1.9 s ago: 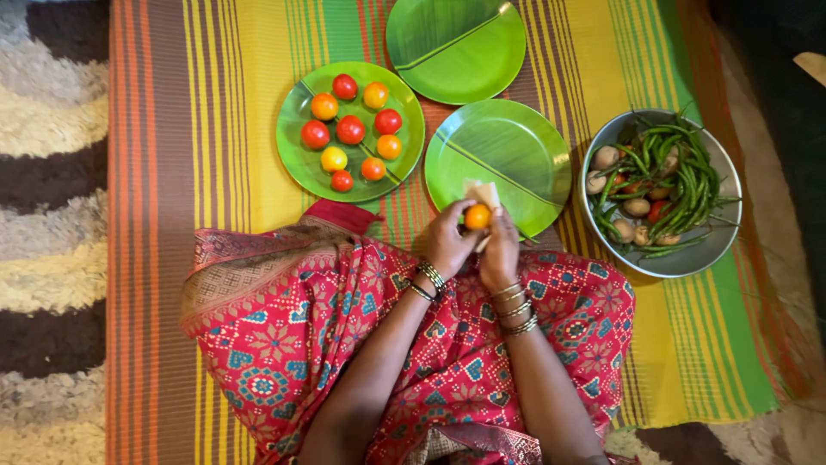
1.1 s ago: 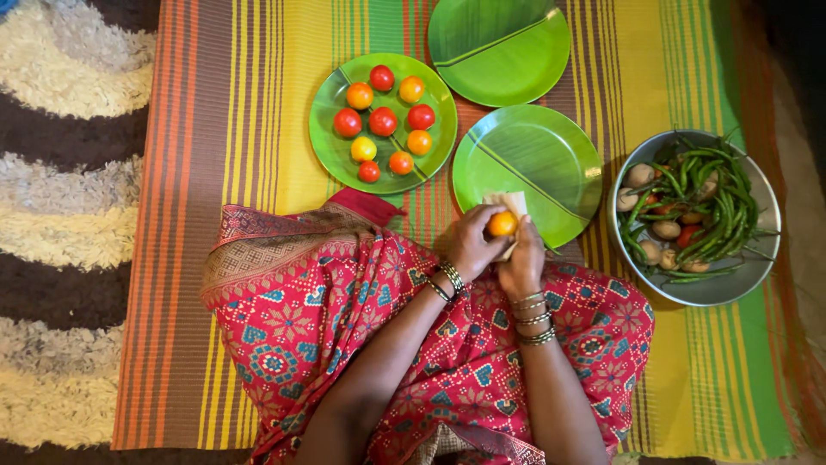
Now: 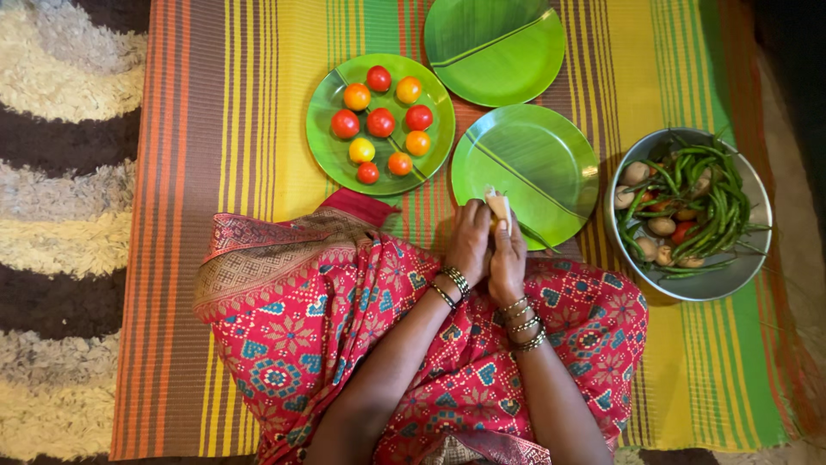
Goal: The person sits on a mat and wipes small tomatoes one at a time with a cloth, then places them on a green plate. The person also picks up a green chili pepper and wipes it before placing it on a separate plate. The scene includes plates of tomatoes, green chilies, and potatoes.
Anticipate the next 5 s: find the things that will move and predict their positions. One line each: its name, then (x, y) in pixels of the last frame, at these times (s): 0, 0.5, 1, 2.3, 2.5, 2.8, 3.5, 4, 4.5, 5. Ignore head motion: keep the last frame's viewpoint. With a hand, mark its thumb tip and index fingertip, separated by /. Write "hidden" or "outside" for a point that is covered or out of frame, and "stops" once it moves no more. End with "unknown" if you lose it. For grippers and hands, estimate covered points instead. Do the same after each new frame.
white wiping cloth: (499, 208) (507, 214) (505, 215) (520, 216) (501, 213) (517, 213) (508, 213) (508, 213) (503, 210) (498, 214)
left hand: (491, 229)/(492, 204) (505, 247)/(506, 222) (495, 236)/(499, 212) (502, 248)/(512, 225) (501, 237)/(496, 213) (505, 243)/(507, 212) (499, 237)/(493, 213) (497, 234)/(495, 208) (499, 239)/(500, 210) (495, 237)/(490, 216)
right hand: (504, 223)/(500, 206) (519, 224)/(509, 215) (510, 227)/(502, 207) (541, 221)/(513, 208) (507, 228)/(502, 204) (536, 218)/(510, 207) (513, 223)/(508, 202) (513, 223)/(508, 200) (511, 225)/(503, 204) (507, 224)/(498, 206)

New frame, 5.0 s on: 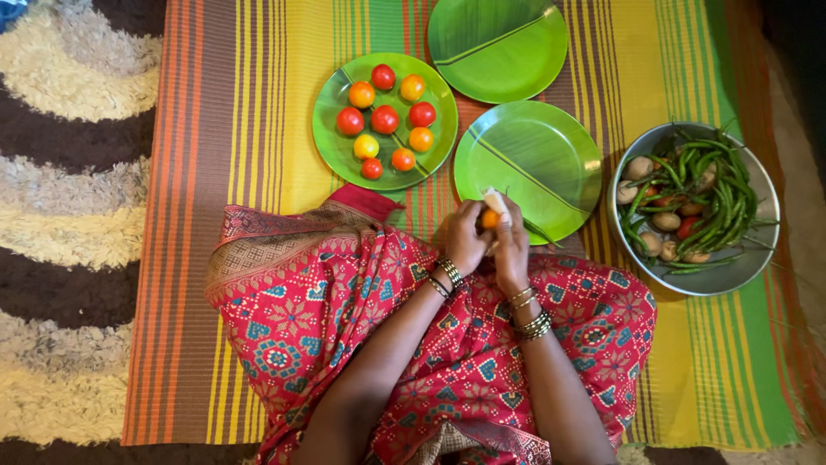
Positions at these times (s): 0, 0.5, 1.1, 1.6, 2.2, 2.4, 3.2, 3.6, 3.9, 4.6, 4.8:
orange tomato: (489, 218) (489, 215) (501, 220) (497, 220) (478, 210) (498, 223) (484, 209) (480, 206) (498, 219) (472, 205) (491, 215)
left hand: (496, 229)/(490, 208) (496, 227)/(493, 201) (503, 232)/(499, 205) (506, 229)/(493, 206) (488, 216)/(478, 193) (503, 233)/(497, 206) (494, 221)/(482, 197) (490, 218)/(477, 190) (502, 231)/(494, 202) (483, 214)/(470, 189) (496, 227)/(488, 201)
right hand: (506, 214)/(498, 197) (504, 215)/(500, 194) (526, 207)/(510, 195) (524, 209)/(505, 202) (502, 215)/(493, 201) (521, 214)/(502, 206) (510, 213)/(496, 204) (509, 216)/(495, 207) (521, 214)/(505, 206) (498, 218)/(486, 206) (510, 216)/(497, 206)

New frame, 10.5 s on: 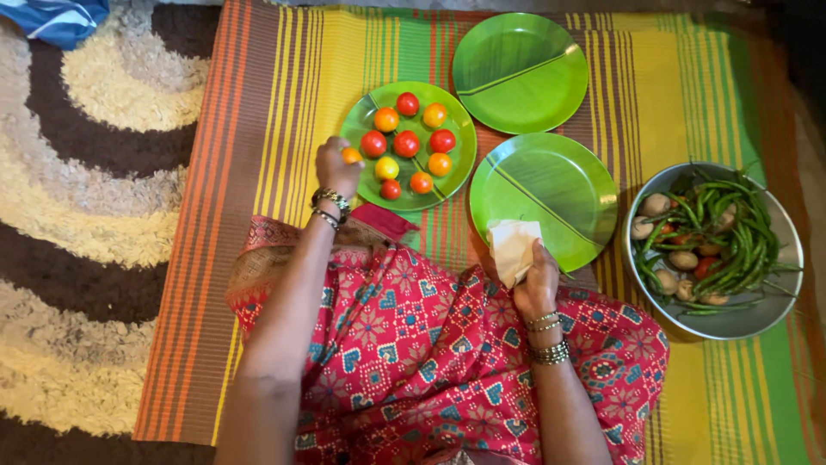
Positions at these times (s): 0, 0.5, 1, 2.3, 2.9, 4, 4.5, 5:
orange tomato: (350, 155) (362, 162) (374, 167) hidden hidden (358, 178) stops
left hand: (362, 164)/(347, 147) (368, 165)/(361, 149) (384, 177)/(379, 153) (393, 182)/(392, 154) (388, 183)/(386, 152) (407, 153)/(406, 130) (405, 152)/(408, 122) (418, 191)/(410, 171)

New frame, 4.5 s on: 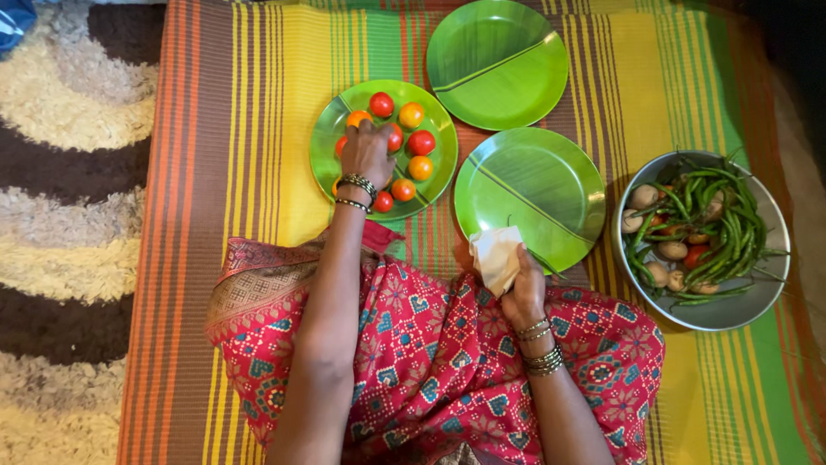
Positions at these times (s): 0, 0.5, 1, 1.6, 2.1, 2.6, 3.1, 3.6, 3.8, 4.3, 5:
white wiping cloth: (496, 256) (494, 257) (497, 256) (496, 258) (499, 257) (498, 248) (491, 250) (489, 257) (490, 254) (494, 257) (468, 262)
yellow tomato: hidden hidden hidden (392, 164) (389, 168) (375, 176) stops
left hand: (390, 160)/(391, 128) (405, 200)/(396, 178) (405, 203)/(396, 165) (399, 172)/(390, 149) (392, 176)/(383, 154) (404, 195)/(409, 183) (667, 283)/(679, 276) (694, 258)/(698, 247) (706, 259)/(699, 241) (702, 261)/(702, 235) (710, 258)/(702, 268)
right hand: (524, 246)/(505, 240) (521, 247)/(505, 240) (525, 245)/(508, 239) (524, 248)/(507, 239) (527, 245)/(509, 237) (525, 243)/(509, 234) (504, 249)/(498, 233) (506, 254)/(497, 242) (505, 251)/(498, 241) (511, 255)/(504, 240) (488, 259)/(475, 248)

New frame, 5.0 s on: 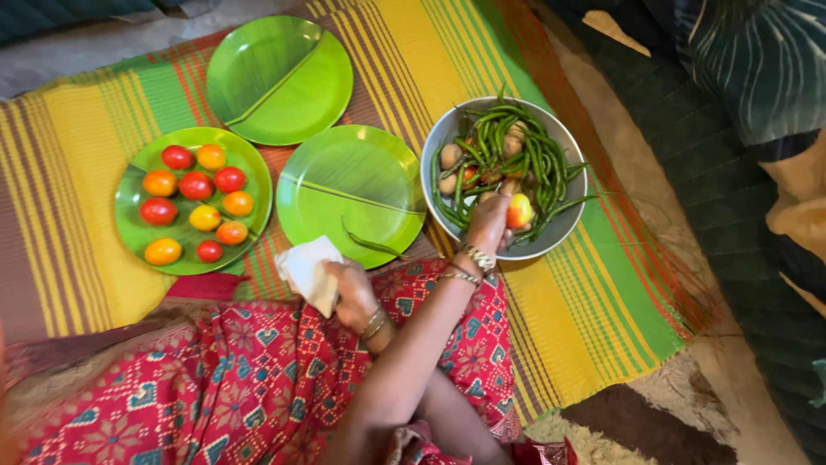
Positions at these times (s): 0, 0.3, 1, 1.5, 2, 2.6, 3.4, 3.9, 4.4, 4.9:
white wiping cloth: (310, 270) (343, 275) (256, 291) (284, 268) (284, 258) (294, 249) (289, 256) (293, 254) (307, 248) (314, 244)
yellow-red tomato: (518, 211) (442, 255) (348, 262) (285, 266) (295, 257) (300, 258) (295, 265) (301, 264) (296, 263) (303, 257)
left hand: (510, 190)/(513, 201) (428, 238)/(454, 235) (277, 268)/(295, 271) (294, 261)/(306, 249) (300, 256)/(298, 253) (304, 259)/(309, 244) (317, 266)/(300, 243) (317, 268)/(297, 249) (311, 264)/(287, 248) (317, 263)/(298, 245)
right hand: (327, 260)/(315, 254) (363, 261)/(344, 257) (264, 310)/(254, 285) (288, 286)/(281, 260) (289, 274)/(283, 249) (297, 261)/(294, 235) (295, 271)/(287, 246) (299, 268)/(293, 247) (313, 256)/(304, 248) (324, 248)/(314, 250)

